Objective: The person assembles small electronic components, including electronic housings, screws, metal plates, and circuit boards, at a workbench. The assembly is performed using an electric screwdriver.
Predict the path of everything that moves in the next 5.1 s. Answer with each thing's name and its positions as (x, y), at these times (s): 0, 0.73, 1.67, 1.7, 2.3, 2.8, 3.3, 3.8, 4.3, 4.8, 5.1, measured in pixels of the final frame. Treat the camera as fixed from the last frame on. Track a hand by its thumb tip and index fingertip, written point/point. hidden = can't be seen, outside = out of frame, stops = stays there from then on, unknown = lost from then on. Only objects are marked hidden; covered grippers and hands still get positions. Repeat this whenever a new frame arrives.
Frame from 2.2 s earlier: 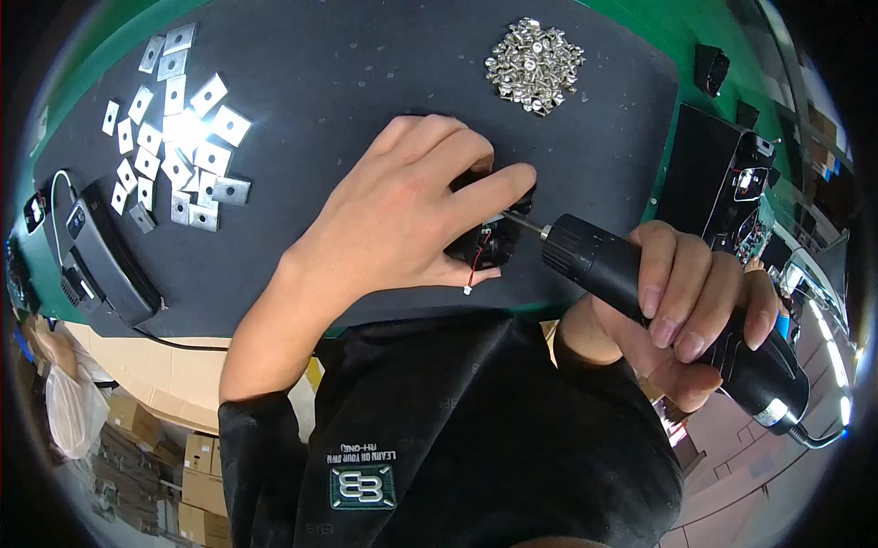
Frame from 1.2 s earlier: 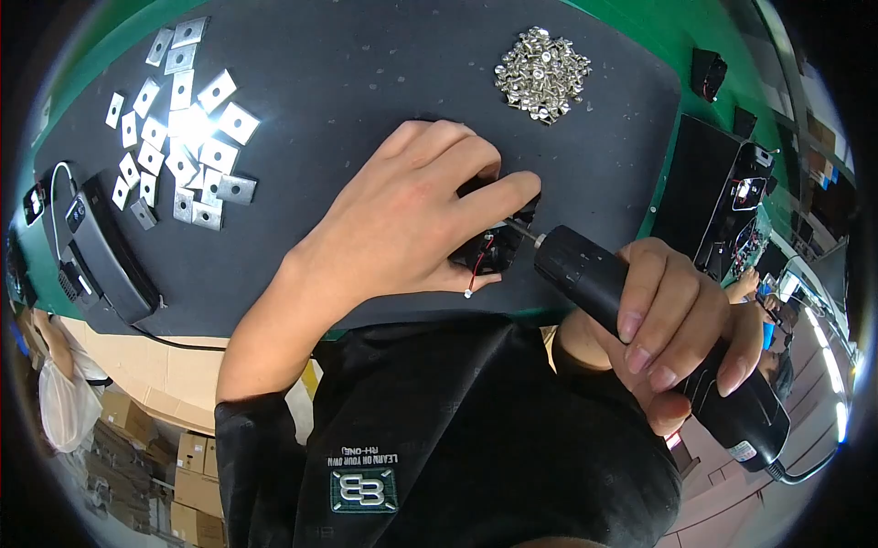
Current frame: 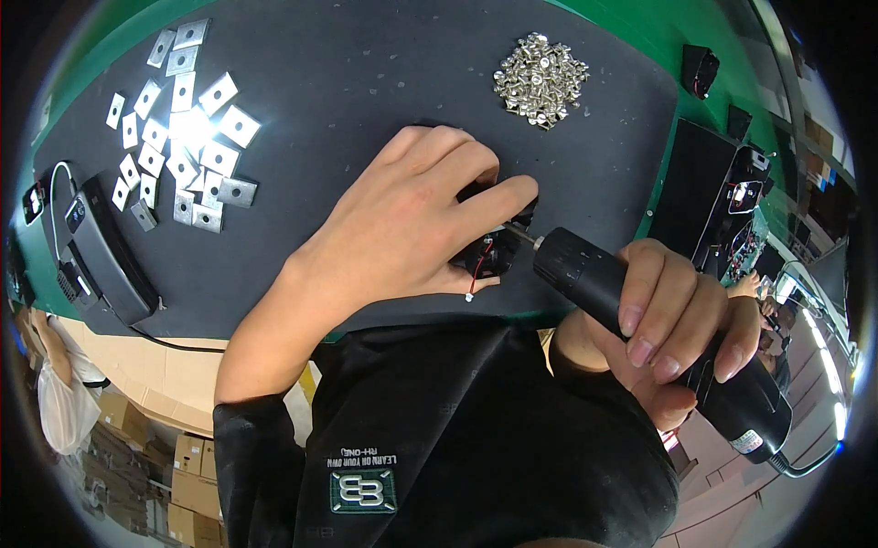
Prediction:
black electric screwdriver: (661, 337) (658, 338) (705, 319) (700, 321) (753, 268) (753, 247) (736, 242) (727, 293) (710, 333) stops
black housing with red wire: (492, 230) (493, 231) (66, 172) (47, 184) (49, 245) (42, 253) stops
black housing with red wire: (700, 70) (700, 70) (700, 70) (700, 70) (700, 70) (700, 70) (700, 70) (700, 70) (700, 70) (700, 70) (730, 72)
small metal plate with hole: (237, 193) (237, 193) (237, 193) (237, 193) (237, 193) (240, 195) (317, 230) (381, 198) (686, 41) (662, 24) (650, 18)
small silver screw: hidden hidden hidden hidden hidden (605, 118) (602, 160) (646, 213) (681, 264) (690, 262) (679, 259)
left hand: (480, 266)/(522, 192) (479, 263)/(523, 194) (147, 175)/(75, 121) unknown
right hand: (660, 433)/(722, 374) (655, 429)/(727, 376) (720, 370)/(761, 319) (716, 366)/(760, 314) (750, 287)/(794, 229) (761, 276)/(806, 218) (757, 270)/(785, 214) (735, 332)/(759, 283) (677, 369)/(718, 320) (684, 375)/(717, 331) (680, 368)/(718, 326)

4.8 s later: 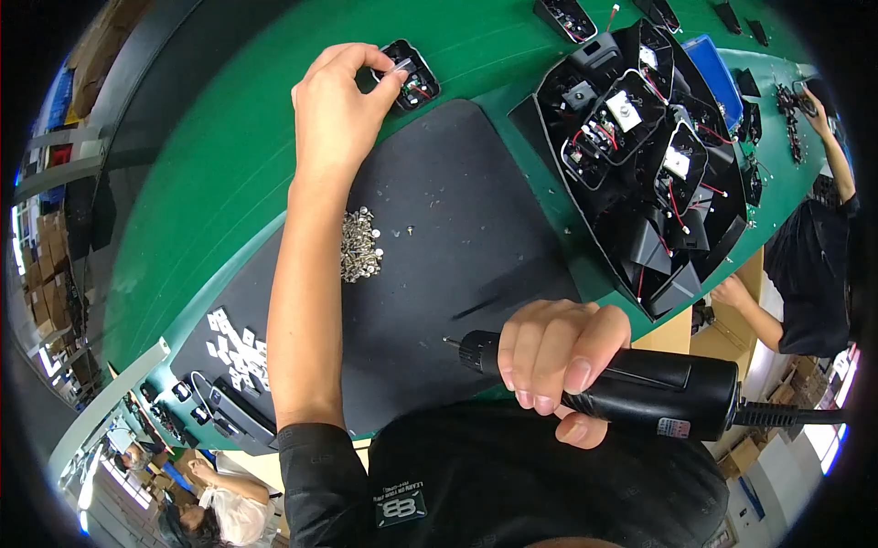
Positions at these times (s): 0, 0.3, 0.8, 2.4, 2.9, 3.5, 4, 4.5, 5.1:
black electric screwdriver: (601, 379) (589, 378) (568, 369) (513, 443) (517, 435) (519, 416) (456, 412) (435, 402) (413, 421)
black housing with red wire: (407, 75) (393, 83) (328, 338) (344, 337) (344, 337) (344, 337) (398, 352) stops
small metal plate with hole: (401, 66) (390, 75) (323, 330) (343, 336) (343, 336) (372, 341) (394, 345) stops
small silver screw: (446, 340) (433, 344) (418, 341) (396, 405) (400, 402) (401, 390) (363, 376) (352, 371) hidden
left hand: (396, 72)/(382, 61) (389, 76)/(372, 56) (320, 331)/(302, 314) (433, 393)/(408, 387) (436, 389)/(410, 386) (405, 389)/(339, 336) (418, 371)/(384, 322) stops
right hand: (552, 443)/(579, 381) (547, 434)/(573, 376) (570, 432)/(596, 361) (542, 520)/(569, 476) (549, 510)/(568, 461) (552, 493)/(572, 435) (483, 476)/(485, 415) (461, 463)/(453, 401) (425, 475)/(422, 443)

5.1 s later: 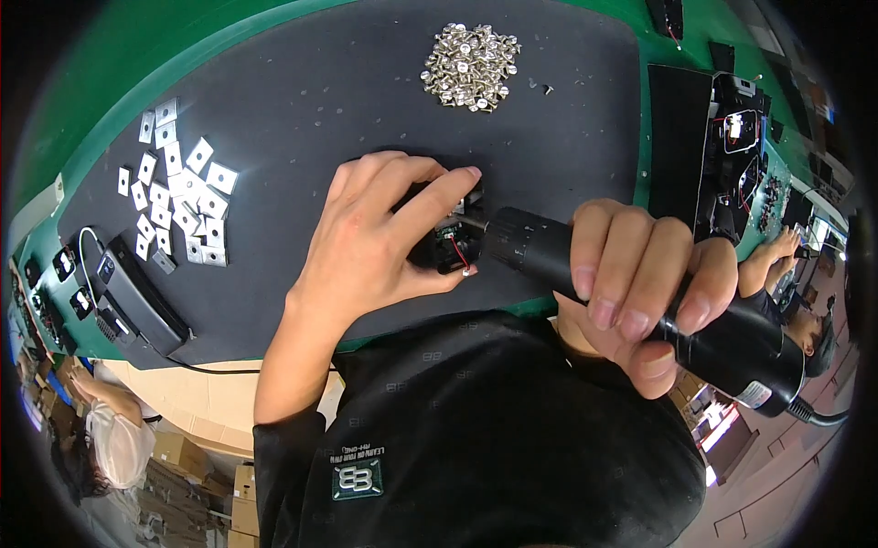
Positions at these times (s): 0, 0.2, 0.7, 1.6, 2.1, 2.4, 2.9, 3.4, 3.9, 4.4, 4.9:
black electric screwdriver: (645, 299) (645, 317) (686, 312) (722, 251) (737, 153) (737, 163) (746, 221) (722, 243) (726, 253) (722, 282) (728, 293)
black housing with red wire: (446, 230) (453, 225) (416, 207) (99, 335) stops
small metal plate with hole: hidden hidden hidden hidden hidden hidden hidden hidden hidden (201, 150) outside
small silver screw: hidden hidden hidden (565, 91) (561, 113) (557, 128) (547, 166) (552, 172) (557, 170) (584, 177) (582, 196)
left hand: (451, 263)/(468, 179) (458, 256)/(481, 177) (418, 252)/(398, 162) (78, 382)/(67, 367) (542, 512)/outside (322, 498)/(294, 508) (528, 520)/(638, 487) (494, 465)/(484, 430) (548, 426)/(553, 426) (200, 161)/(187, 140) outside
right hand: (651, 380)/(698, 320) (607, 381)/(669, 352) (703, 397)/(771, 321) (704, 247)/(770, 176) (729, 116)/(771, 91) (738, 118)/(779, 84) (794, 259)/(821, 243) (771, 291)/(804, 256) (764, 292)/(800, 262) (739, 327)/(788, 274) (687, 321)/(740, 280)

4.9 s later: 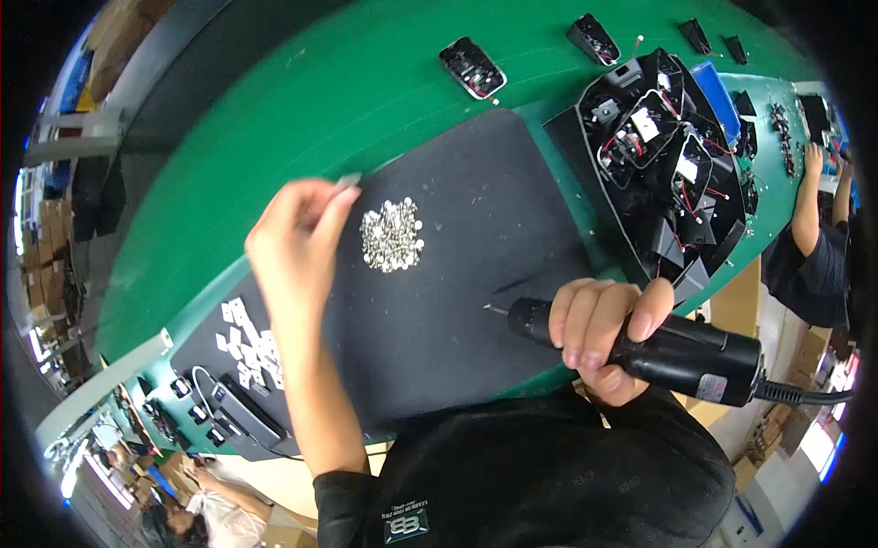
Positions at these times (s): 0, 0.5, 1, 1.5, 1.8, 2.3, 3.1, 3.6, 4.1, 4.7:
black electric screwdriver: (634, 345) (666, 338) (655, 325) (640, 339) (649, 339) (620, 465) (519, 516) (510, 494) (489, 455) (499, 433)
black housing with red wire: (472, 67) (472, 67) (448, 70) (436, 88) (354, 166) (353, 340) stops
small metal plate with hole: (348, 181) (459, 70) (439, 72) (430, 86) (399, 169) (352, 334) (344, 347) stops
small silver screw: (487, 307) (506, 311) (497, 308) (479, 347) (466, 375) (440, 428) (420, 409) (418, 399) (417, 395) (416, 390)
left hand: (347, 194)/(329, 194) (454, 80)/(440, 76) (437, 73)/(430, 56) (425, 89)/(418, 68) (347, 158)/(339, 122) (363, 336)/(329, 297) (441, 407)/(423, 398) (441, 400)/(417, 394) (436, 397)/(412, 392) (437, 392)/(414, 386)
right hand: (589, 387)/(641, 328) (608, 386)/(657, 330) (601, 379)/(646, 319) (596, 387)/(615, 346) (610, 387)/(628, 328) (629, 495)/(677, 452) outside/(559, 544) (513, 529)/(535, 508) (501, 499)/(513, 447) (512, 473)/(516, 411)

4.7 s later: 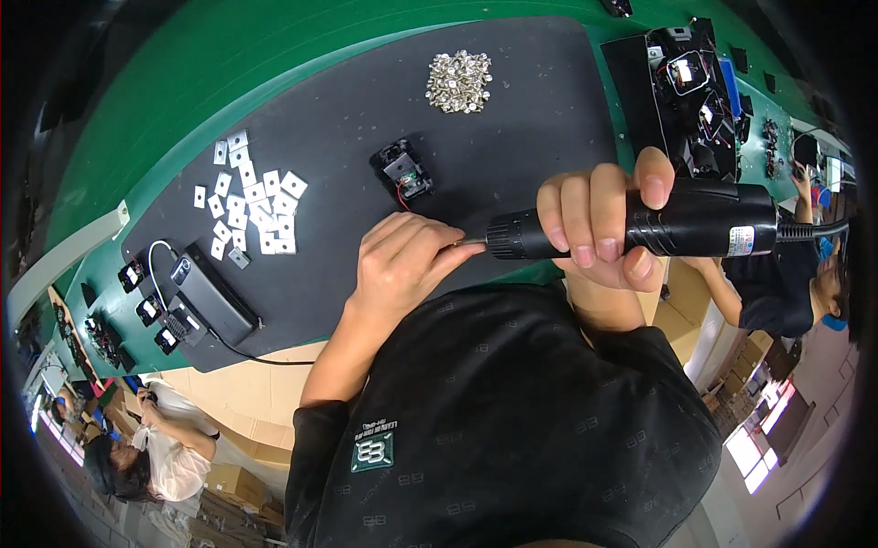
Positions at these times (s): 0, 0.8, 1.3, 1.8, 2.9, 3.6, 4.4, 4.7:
black electric screwdriver: (632, 226) (628, 222) (627, 211) (597, 185) (480, 78) (672, 248) (628, 114) (621, 91)
black housing with red wire: (402, 171) (402, 171) (402, 171) (426, 189) (433, 189) (361, 191) (130, 315) (130, 315)
small metal plate with hole: (401, 167) (401, 167) (401, 167) (421, 182) (421, 184) hidden hidden hidden
small silver screw: (457, 242) (462, 230) (455, 221) (415, 180) hidden hidden hidden hidden
left hand: (475, 250)/(454, 238) (469, 236)/(461, 219) (441, 233)/(404, 149) (447, 219)/(424, 146) (447, 214)/(423, 148) (377, 209)/(335, 144) (135, 322)/(116, 334) (158, 310)/(144, 303)
right hand: (636, 279)/(659, 192) (635, 266)/(656, 188) (638, 253)/(654, 170) (569, 203)/(612, 124) (406, 140)/(411, 83) (669, 320)/(756, 264) (576, 84)/(630, 52) (581, 69)/(629, 34)

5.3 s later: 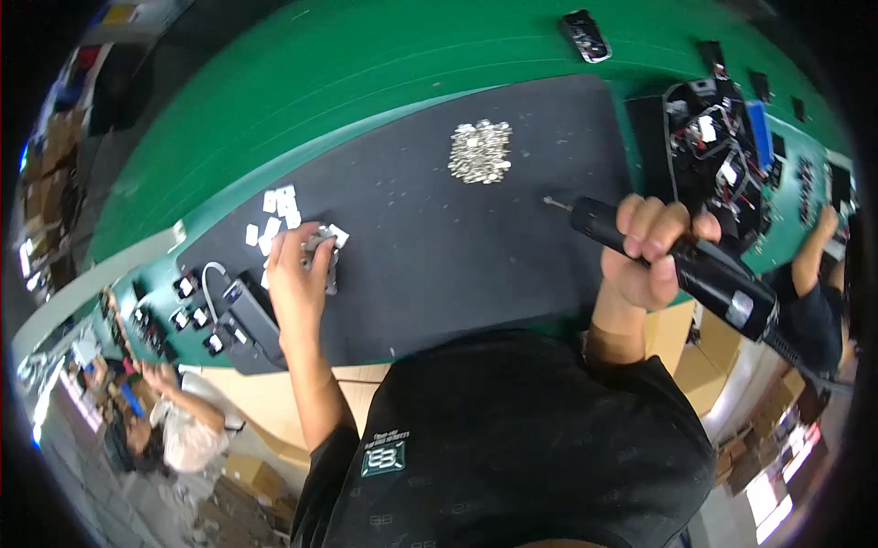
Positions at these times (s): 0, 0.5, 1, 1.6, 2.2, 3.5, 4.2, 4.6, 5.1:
black electric screwdriver: (672, 260) (676, 284) (691, 284) (672, 276) (639, 320) (595, 314) (567, 283) (549, 259) (535, 264)
black housing with red wire: (586, 36) (586, 36) (562, 36) (422, 200) (407, 216) (407, 216) (450, 244) stops
small metal plate with hole: (318, 238) (448, 106) (551, 28) (420, 193) (405, 211) (405, 211) (446, 237) stops
small silver screw: (547, 200) (599, 235) hidden hidden (479, 298) (459, 289) (431, 253) (418, 245) hidden
left hand: (326, 244)/(312, 230) (442, 113)/(436, 101) (548, 32)/(536, 17) (414, 190)/(405, 168) (475, 289)/(467, 260) (482, 292)/(471, 276) (464, 264)/(449, 205) (466, 268)/(454, 205) (468, 266)/(458, 206)
right hand: (665, 273)/(707, 220) (640, 304)/(673, 266) (648, 309)/(685, 269) (651, 301)/(671, 254) (667, 360)/(708, 295) (616, 365)/(661, 291) (556, 307)/(609, 237) (531, 275)/(575, 202) (482, 280)/(517, 247)

